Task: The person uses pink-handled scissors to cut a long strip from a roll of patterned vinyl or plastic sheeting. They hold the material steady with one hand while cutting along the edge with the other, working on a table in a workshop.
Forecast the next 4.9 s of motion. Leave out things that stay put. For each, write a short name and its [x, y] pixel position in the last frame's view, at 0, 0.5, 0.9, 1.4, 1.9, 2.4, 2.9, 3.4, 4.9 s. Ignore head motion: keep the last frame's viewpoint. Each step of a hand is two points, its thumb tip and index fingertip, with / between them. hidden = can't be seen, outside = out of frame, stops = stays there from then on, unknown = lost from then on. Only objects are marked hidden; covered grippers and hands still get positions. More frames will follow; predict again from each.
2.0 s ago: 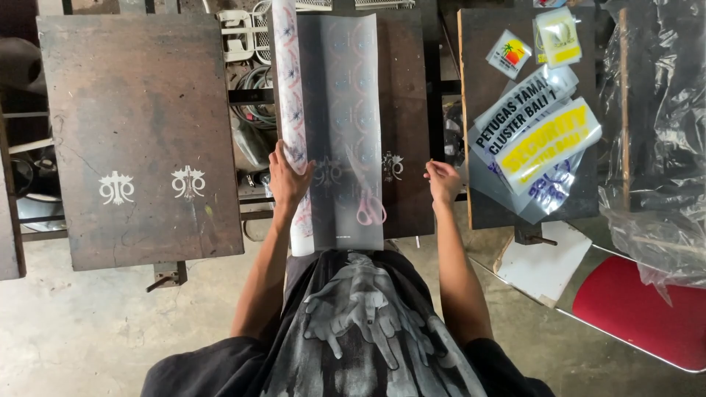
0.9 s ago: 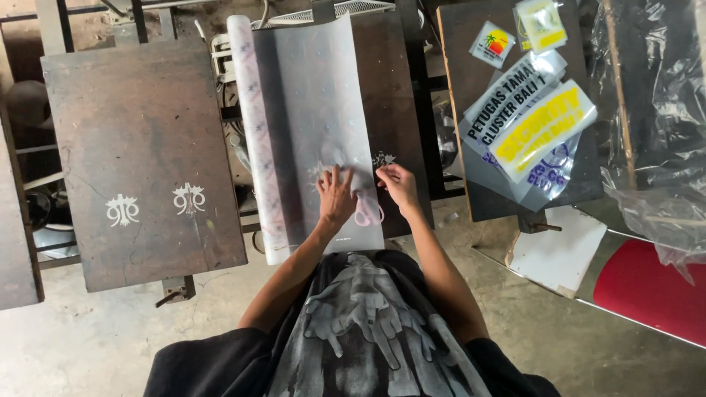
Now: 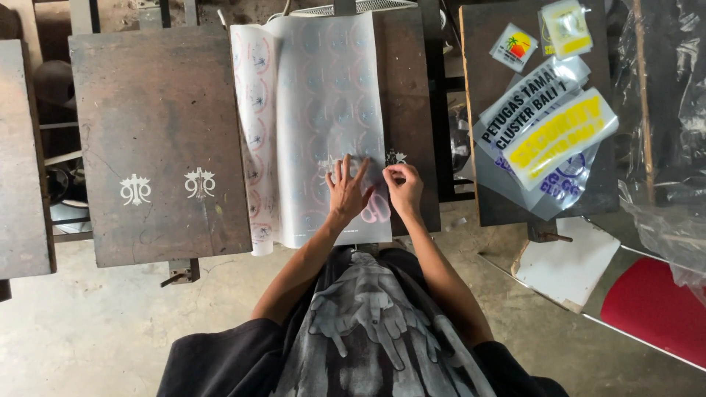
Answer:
roll of translucent patterned sheeting: [316, 132] [315, 133] [314, 132] [309, 129] [301, 130] [297, 128] [297, 127] [298, 125] [312, 126]
pink-handled scissors: [368, 190] [368, 190] [368, 190] [375, 192] [373, 185] [389, 167] [395, 168] [395, 167] [395, 159]
left hand: [373, 191]/[368, 160] [387, 191]/[390, 170] [383, 197]/[397, 176] [375, 186]/[379, 182] [357, 182]/[344, 165] [352, 181]/[352, 170] [353, 179]/[353, 171] [354, 177]/[355, 169] [350, 185]/[360, 172]
right hand: [385, 170]/[389, 168] [425, 150]/[429, 147] [441, 151]/[447, 145] [375, 205]/[380, 200] [372, 209]/[384, 204] [380, 200]/[388, 190] [373, 194]/[388, 190] [372, 194]/[387, 192] [375, 182]/[389, 179]

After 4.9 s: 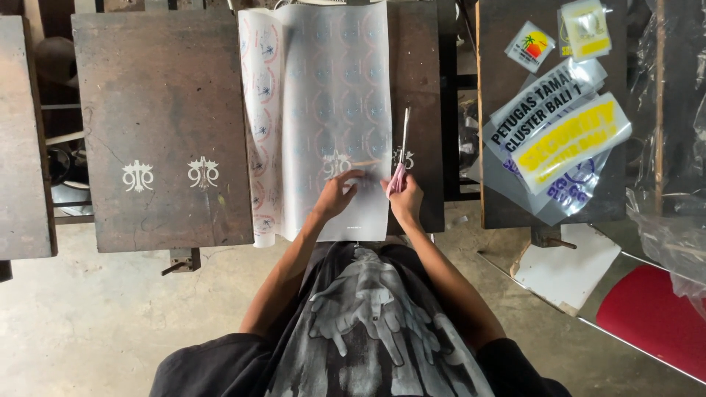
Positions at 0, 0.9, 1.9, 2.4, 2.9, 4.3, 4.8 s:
roll of translucent patterned sheeting: [320, 124] [317, 126] [359, 58] [378, 177] [354, 122] [318, 119] [331, 117]
pink-handled scissors: [402, 159] [380, 97] [494, 34] [602, 52] [471, 96] [451, 93] [444, 98]
left hand: [356, 185]/[366, 172] [277, 166]/[252, 153] [267, 81]/[251, 55] [172, 58]/[169, 52] [255, 103]/[282, 82] [226, 124]/[196, 95] [253, 114]/[230, 105]
right hand: [381, 182]/[395, 179] [374, 124]/[385, 115] [455, 65]/[473, 54] [525, 59]/[547, 44] [462, 100]/[470, 107] [427, 119]/[436, 112] [427, 123]/[438, 115]

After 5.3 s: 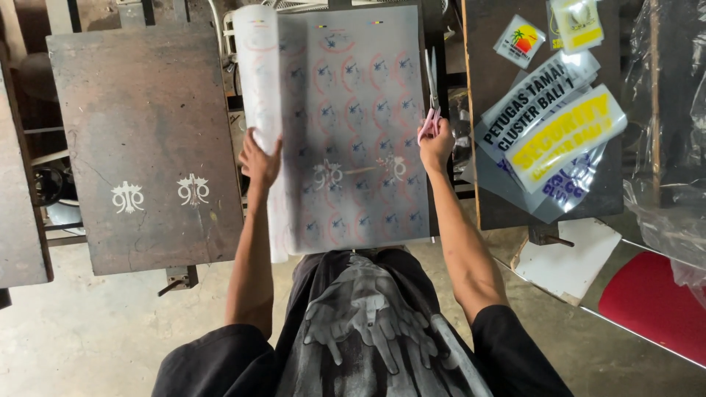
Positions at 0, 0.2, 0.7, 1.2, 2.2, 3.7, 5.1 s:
roll of translucent patterned sheeting: [336, 130] [328, 130] [326, 132] [328, 132] [333, 151] [341, 147] [337, 156]
pink-handled scissors: [434, 103] [428, 102] [432, 102] [421, 171] [438, 214] [444, 211] [434, 277]
left hand: [282, 136]/[252, 128] [282, 148]/[254, 116] [337, 189]/[325, 149] [362, 195]/[358, 173] [394, 238]/[391, 243] [396, 233]/[397, 241] [406, 233]/[403, 238]
right hand: [419, 127]/[429, 122] [419, 127]/[429, 123] [419, 129]/[432, 125] [402, 193]/[419, 195] [424, 237]/[435, 234] [425, 232]/[440, 235] [429, 290]/[434, 312]

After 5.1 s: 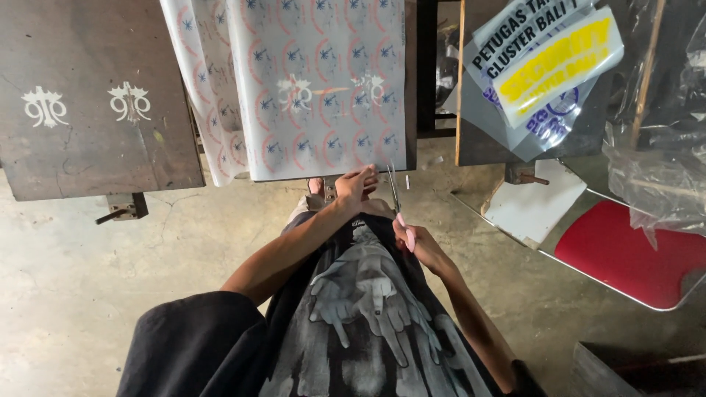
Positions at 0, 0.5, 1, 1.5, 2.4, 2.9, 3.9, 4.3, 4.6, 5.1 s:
pink-handled scissors: [398, 210] [393, 206] [387, 195] [386, 195] [386, 194] [385, 191] [383, 190] [382, 188] stops
right hand: [391, 223]/[396, 246] [385, 214]/[390, 238] [374, 211]/[382, 230] [374, 215]/[383, 230] [370, 212]/[381, 229] [370, 214]/[381, 230] [371, 216]/[381, 229] [372, 214]/[380, 225] [372, 213]/[379, 223] [368, 208]/[377, 222]

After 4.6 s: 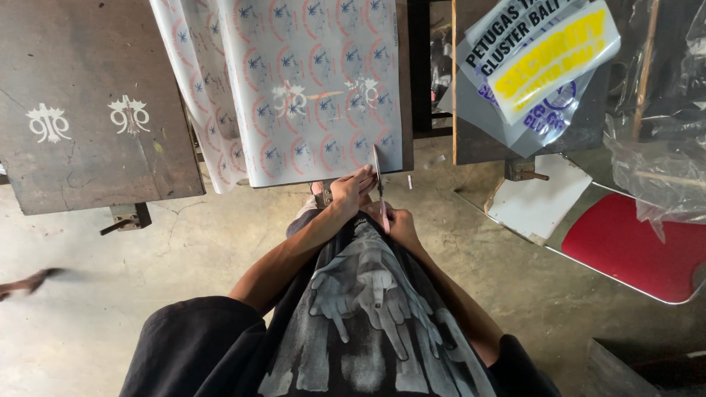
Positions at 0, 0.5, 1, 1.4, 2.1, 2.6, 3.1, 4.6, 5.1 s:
pink-handled scissors: [381, 189] [381, 186] [380, 185] [380, 183] [379, 180] [378, 177] [378, 171] [375, 163] [376, 160]
right hand: [371, 216]/[379, 226] [367, 211]/[376, 225] [369, 213]/[377, 223] [370, 213]/[377, 220] [369, 208]/[377, 217] [366, 203]/[372, 215] [366, 194]/[372, 210] [361, 180]/[374, 202] [361, 178]/[374, 198]

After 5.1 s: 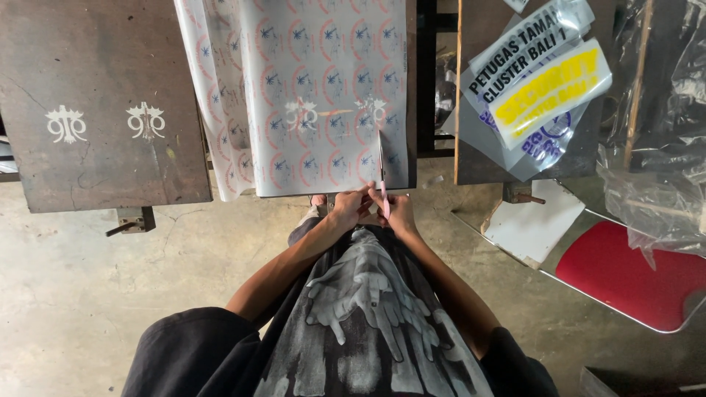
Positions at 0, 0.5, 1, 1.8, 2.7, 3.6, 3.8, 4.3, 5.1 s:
pink-handled scissors: [383, 174] [384, 172] [382, 170] [382, 165] [381, 158] [383, 152] [384, 150] stops
right hand: [368, 191]/[380, 210] [367, 190]/[380, 210] [368, 185]/[381, 206] [367, 181]/[382, 201] [367, 173]/[380, 194] [367, 166]/[378, 189] [365, 166]/[376, 188] [366, 163]/[378, 187] [367, 161]/[380, 184]

